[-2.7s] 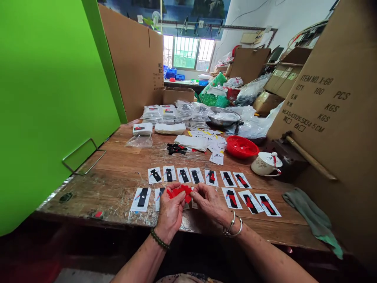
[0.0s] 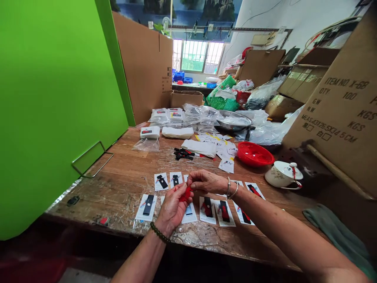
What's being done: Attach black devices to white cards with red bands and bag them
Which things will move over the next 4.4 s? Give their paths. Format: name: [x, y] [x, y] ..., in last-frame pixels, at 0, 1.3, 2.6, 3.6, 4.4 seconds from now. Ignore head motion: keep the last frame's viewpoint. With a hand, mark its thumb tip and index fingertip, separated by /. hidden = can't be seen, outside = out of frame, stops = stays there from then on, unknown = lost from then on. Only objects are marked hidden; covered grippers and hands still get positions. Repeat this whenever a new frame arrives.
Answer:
bunch of red bands: [186, 193] [168, 197] [157, 206] [151, 204] [139, 205]
left hand: [187, 186]/[188, 184] [176, 189]/[173, 187] [166, 203]/[159, 196] [162, 199]/[155, 195] [143, 197]/[139, 193]
right hand: [189, 189]/[191, 188] [178, 185]/[179, 186] [188, 207]/[190, 206] [164, 202]/[170, 205] [156, 188]/[159, 188]

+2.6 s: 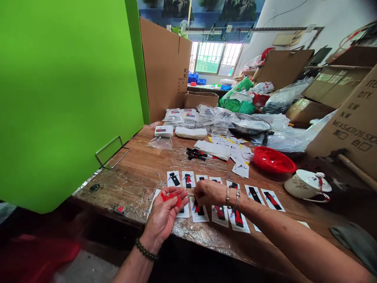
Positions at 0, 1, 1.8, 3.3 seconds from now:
bunch of red bands: [171, 199] [166, 196] [154, 196] [152, 200]
left hand: [180, 197]/[174, 190] [176, 192]/[170, 188] [158, 189]/[154, 185] [154, 194]/[155, 187]
right hand: [201, 204]/[202, 204] [178, 196]/[183, 199] [170, 183]/[173, 183] [164, 191]/[167, 197]

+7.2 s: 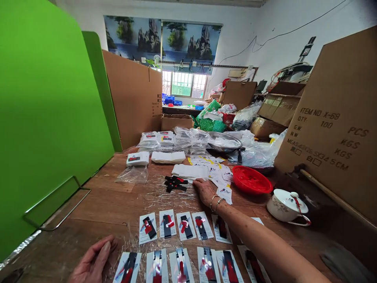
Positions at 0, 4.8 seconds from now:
right hand: [199, 188]/[191, 185] [192, 163]/[188, 163]

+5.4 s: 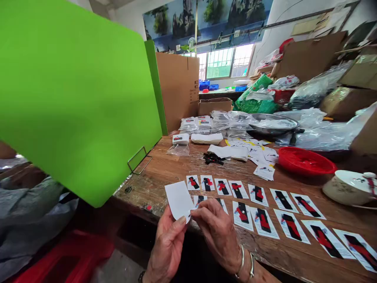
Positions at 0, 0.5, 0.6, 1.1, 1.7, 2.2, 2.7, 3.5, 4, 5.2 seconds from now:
white and clear packaging bag: [179, 200] [155, 222] [156, 224] [162, 222] [160, 218] [159, 218] [163, 217] [161, 226] [143, 223] [151, 230]
left hand: [186, 215]/[184, 196] [163, 243]/[155, 234] [162, 246]/[155, 239] [155, 244]/[158, 250] [155, 241]/[157, 243] [157, 244]/[158, 246] [152, 239]/[152, 250] [148, 244]/[146, 256] [156, 241]/[158, 236] [149, 219]/[154, 210]
right hand: [196, 214]/[191, 216] [166, 239]/[165, 247] [163, 244]/[166, 247] [162, 241]/[163, 249] [161, 240]/[160, 248] [162, 240]/[161, 249] [158, 240]/[157, 250] [152, 251]/[153, 262] [159, 229]/[151, 223] [163, 223]/[166, 213]

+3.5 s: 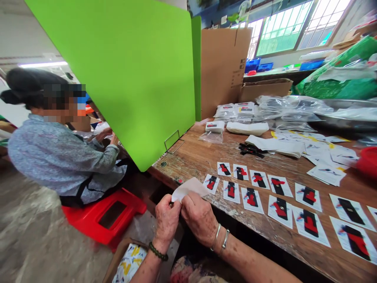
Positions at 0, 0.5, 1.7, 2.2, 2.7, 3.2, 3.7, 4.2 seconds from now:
white and clear packaging bag: [190, 189] [177, 183] [183, 190] [180, 196] [198, 193] stops
left hand: [179, 199]/[177, 207] [186, 198]/[188, 197] [181, 182]/[186, 177] [179, 184]/[182, 182] [198, 178]/[203, 180] [197, 179]/[201, 180] [199, 182]/[201, 181] [198, 182]/[200, 181]
right hand: [184, 203]/[183, 211] [190, 190]/[183, 184] [193, 187]/[196, 181] [190, 204]/[188, 200] [212, 171]/[208, 171] [204, 171]/[205, 170] [210, 179]/[205, 172] [214, 181]/[208, 175]

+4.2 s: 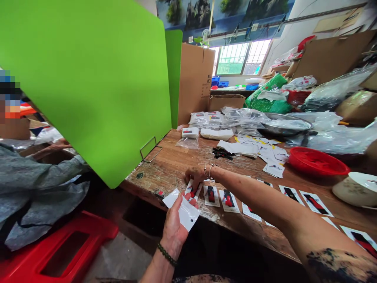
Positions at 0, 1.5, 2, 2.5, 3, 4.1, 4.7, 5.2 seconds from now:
white card with black device: [193, 189] [189, 201] [186, 201] [190, 192] [195, 196] [173, 161] [174, 163] [176, 162]
white and clear packaging bag: [181, 209] [176, 194] [176, 195] [185, 190] [197, 195] [173, 161] [174, 163] [177, 161]
white and clear packaging bag: hidden hidden hidden hidden hidden hidden [225, 140] [232, 144]
left hand: [182, 195]/[183, 193] [175, 182]/[178, 179] [174, 183]/[179, 180] [179, 183]/[184, 176] [187, 189]/[187, 187] [177, 149]/[173, 154] [176, 154]/[174, 155] [179, 154]/[178, 155]
right hand: [196, 190]/[190, 185] [189, 202]/[196, 195] [185, 200]/[193, 196] [191, 194]/[195, 198] [201, 188]/[203, 193] [231, 150]/[227, 146] [233, 145]/[231, 145] [240, 146]/[237, 145]

